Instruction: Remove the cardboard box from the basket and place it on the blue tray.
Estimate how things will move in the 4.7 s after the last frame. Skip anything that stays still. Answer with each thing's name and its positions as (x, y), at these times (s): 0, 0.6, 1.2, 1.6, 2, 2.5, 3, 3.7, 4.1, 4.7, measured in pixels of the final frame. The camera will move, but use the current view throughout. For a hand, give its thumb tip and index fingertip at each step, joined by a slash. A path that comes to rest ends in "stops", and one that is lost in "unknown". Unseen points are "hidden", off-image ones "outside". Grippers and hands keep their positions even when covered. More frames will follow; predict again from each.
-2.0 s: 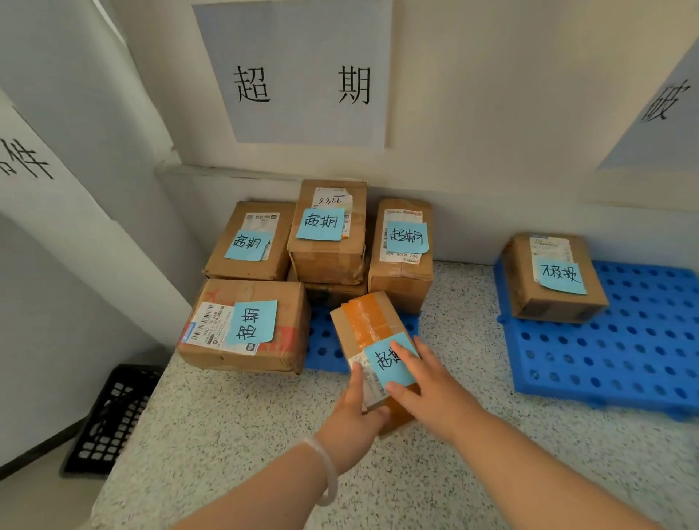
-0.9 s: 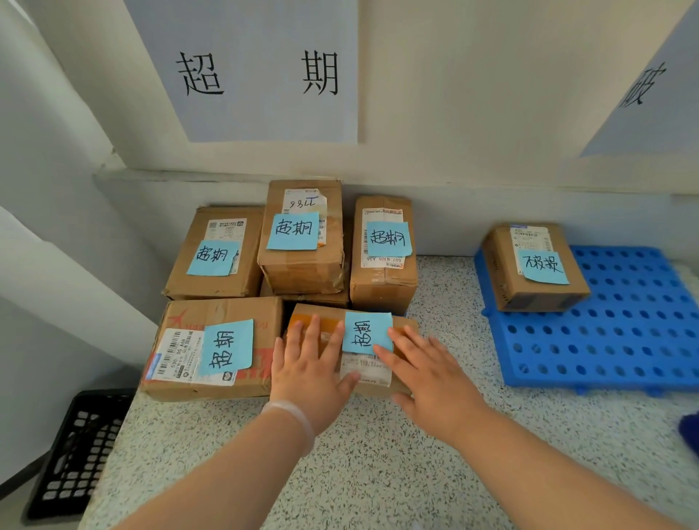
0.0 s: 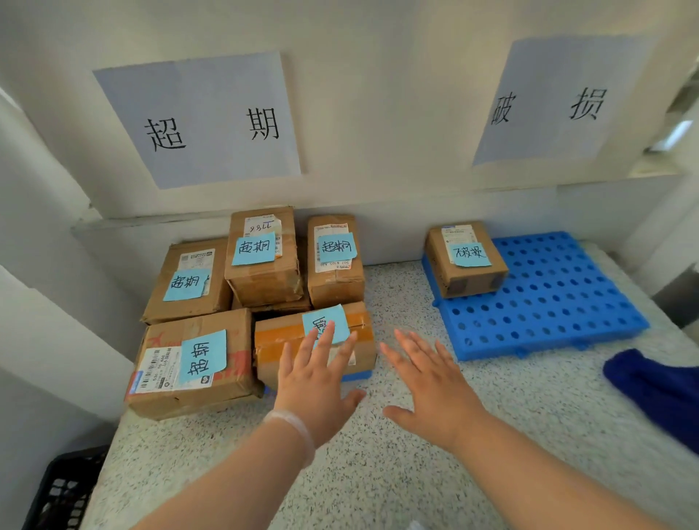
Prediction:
left hand: (367, 381)/(353, 324) outside outside outside outside outside outside unknown
right hand: (379, 402)/(382, 334) outside outside outside outside outside outside unknown

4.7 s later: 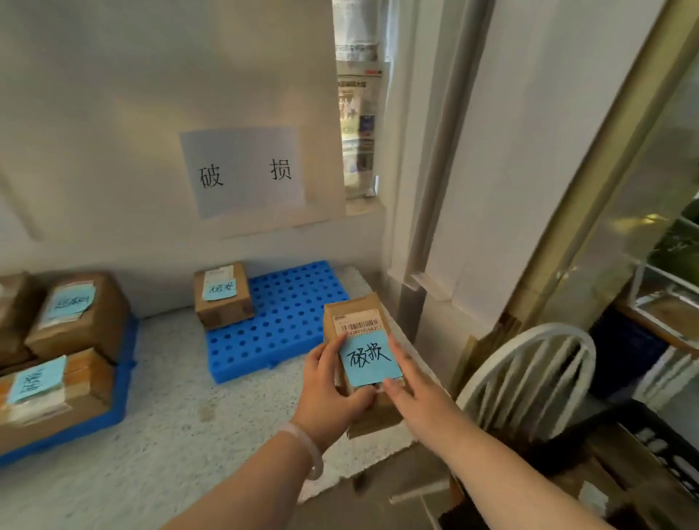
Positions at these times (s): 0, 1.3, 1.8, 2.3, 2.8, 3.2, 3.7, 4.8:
narrow cardboard box with 破损 note: (364, 361) (273, 303) (268, 293) (262, 279) (256, 272) (256, 278) stops
left hand: (374, 386)/(347, 336) (273, 310)/(250, 281) (263, 314)/(251, 288) (254, 297)/(253, 284) (252, 287)/(247, 275) (270, 321)/(263, 285) (399, 378)/(405, 327) outside
right hand: (384, 372)/(391, 330) (275, 300)/(279, 279) (267, 315)/(272, 286) (249, 307)/(264, 281) (251, 309)/(256, 272) (256, 336)/(268, 293) (374, 395)/(400, 349) outside

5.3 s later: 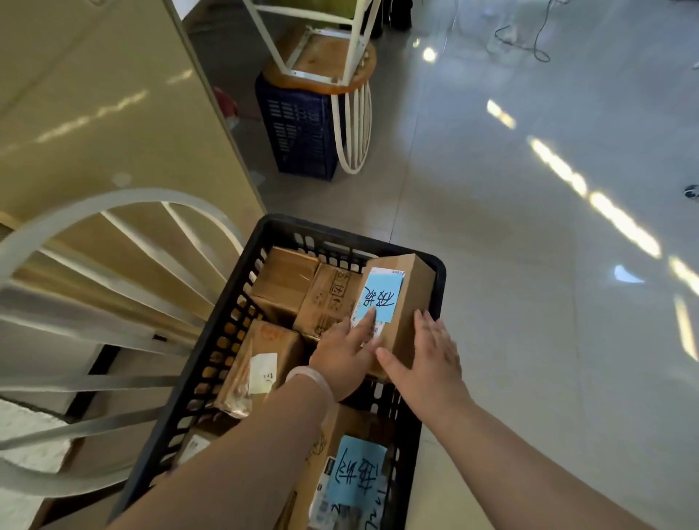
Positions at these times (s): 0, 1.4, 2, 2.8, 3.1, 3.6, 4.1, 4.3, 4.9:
small cardboard box with 破损 note: (391, 309) (304, 319) (281, 323) (111, 363) outside outside outside outside outside
left hand: (376, 336)/(371, 305) (230, 391)/(195, 273) (203, 386)/(135, 287) (64, 523)/outside outside outside outside outside outside
right hand: (379, 342)/(420, 303) (323, 296)/(362, 258) (307, 313)/(356, 262) (121, 389)/(150, 377) outside outside outside outside outside

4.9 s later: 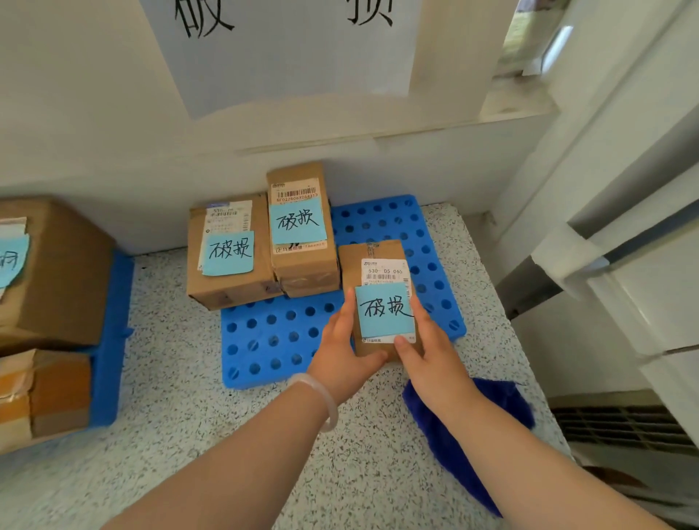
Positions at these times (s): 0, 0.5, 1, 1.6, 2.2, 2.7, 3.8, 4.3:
small cardboard box with 破损 note: (379, 301) (379, 293) (365, 245) (367, 237) (352, 232) stops
left hand: (389, 346)/(350, 283) (397, 386)/(378, 329) (388, 317)/(363, 270) (387, 314)/(368, 268) (497, 496)/(499, 403) outside outside outside
right hand: (396, 334)/(411, 290) (389, 386)/(398, 325) (375, 324)/(382, 267) (367, 326)/(374, 268) (456, 509)/(497, 428) outside outside outside

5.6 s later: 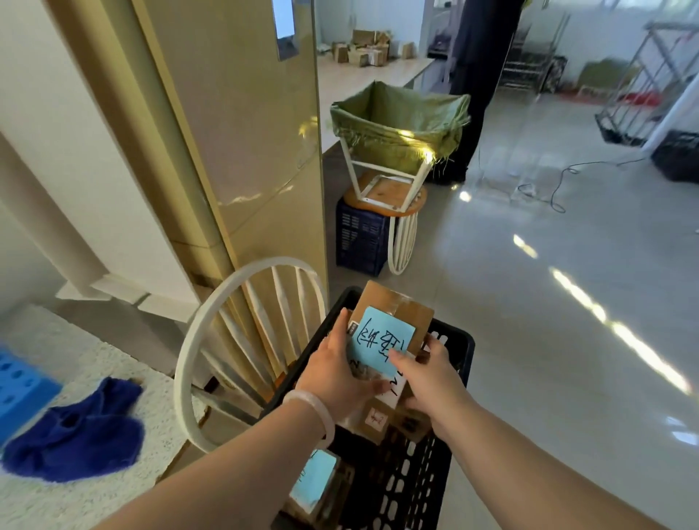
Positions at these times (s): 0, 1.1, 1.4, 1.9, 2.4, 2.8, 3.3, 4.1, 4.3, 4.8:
clear-taped cardboard box with 超期 note: (382, 358) (361, 347) (359, 354) (363, 367) (361, 349) (353, 362) (351, 372) (202, 376) (89, 412) outside
left hand: (388, 385)/(342, 305) (349, 361)/(350, 293) (350, 366)/(360, 300) (354, 376)/(375, 316) (339, 351)/(288, 301) (325, 346)/(304, 310) (331, 345)/(305, 295) (217, 379)/(162, 319) (111, 416)/(49, 355) outside
right hand: (389, 351)/(412, 339) (385, 339)/(407, 313) (387, 314)/(406, 318) (394, 316)/(406, 345) (408, 324)/(389, 354) (391, 324)/(396, 313) (357, 360)/(363, 336) (224, 394)/(239, 316) (115, 444)/(128, 348) outside

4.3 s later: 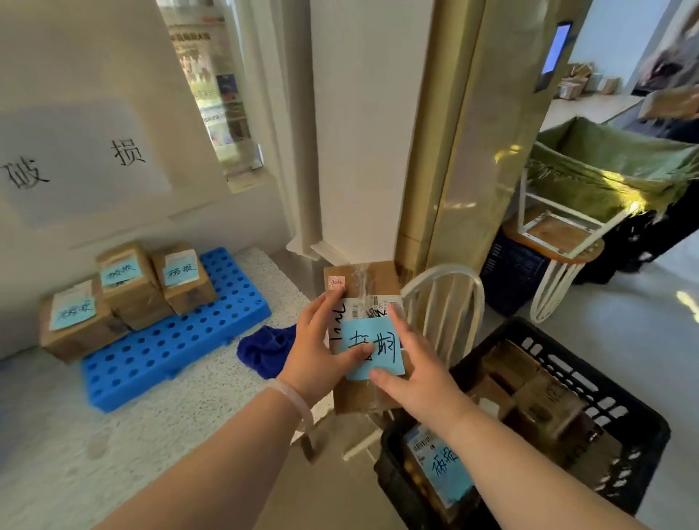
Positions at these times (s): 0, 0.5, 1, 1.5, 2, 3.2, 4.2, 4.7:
clear-taped cardboard box with 超期 note: (368, 337) (107, 394) outside outside outside outside outside outside
left hand: (371, 346)/(344, 287) (107, 449)/(68, 362) outside outside outside outside outside outside
right hand: (371, 367)/(393, 301) (107, 431)/(129, 344) outside outside outside outside outside outside

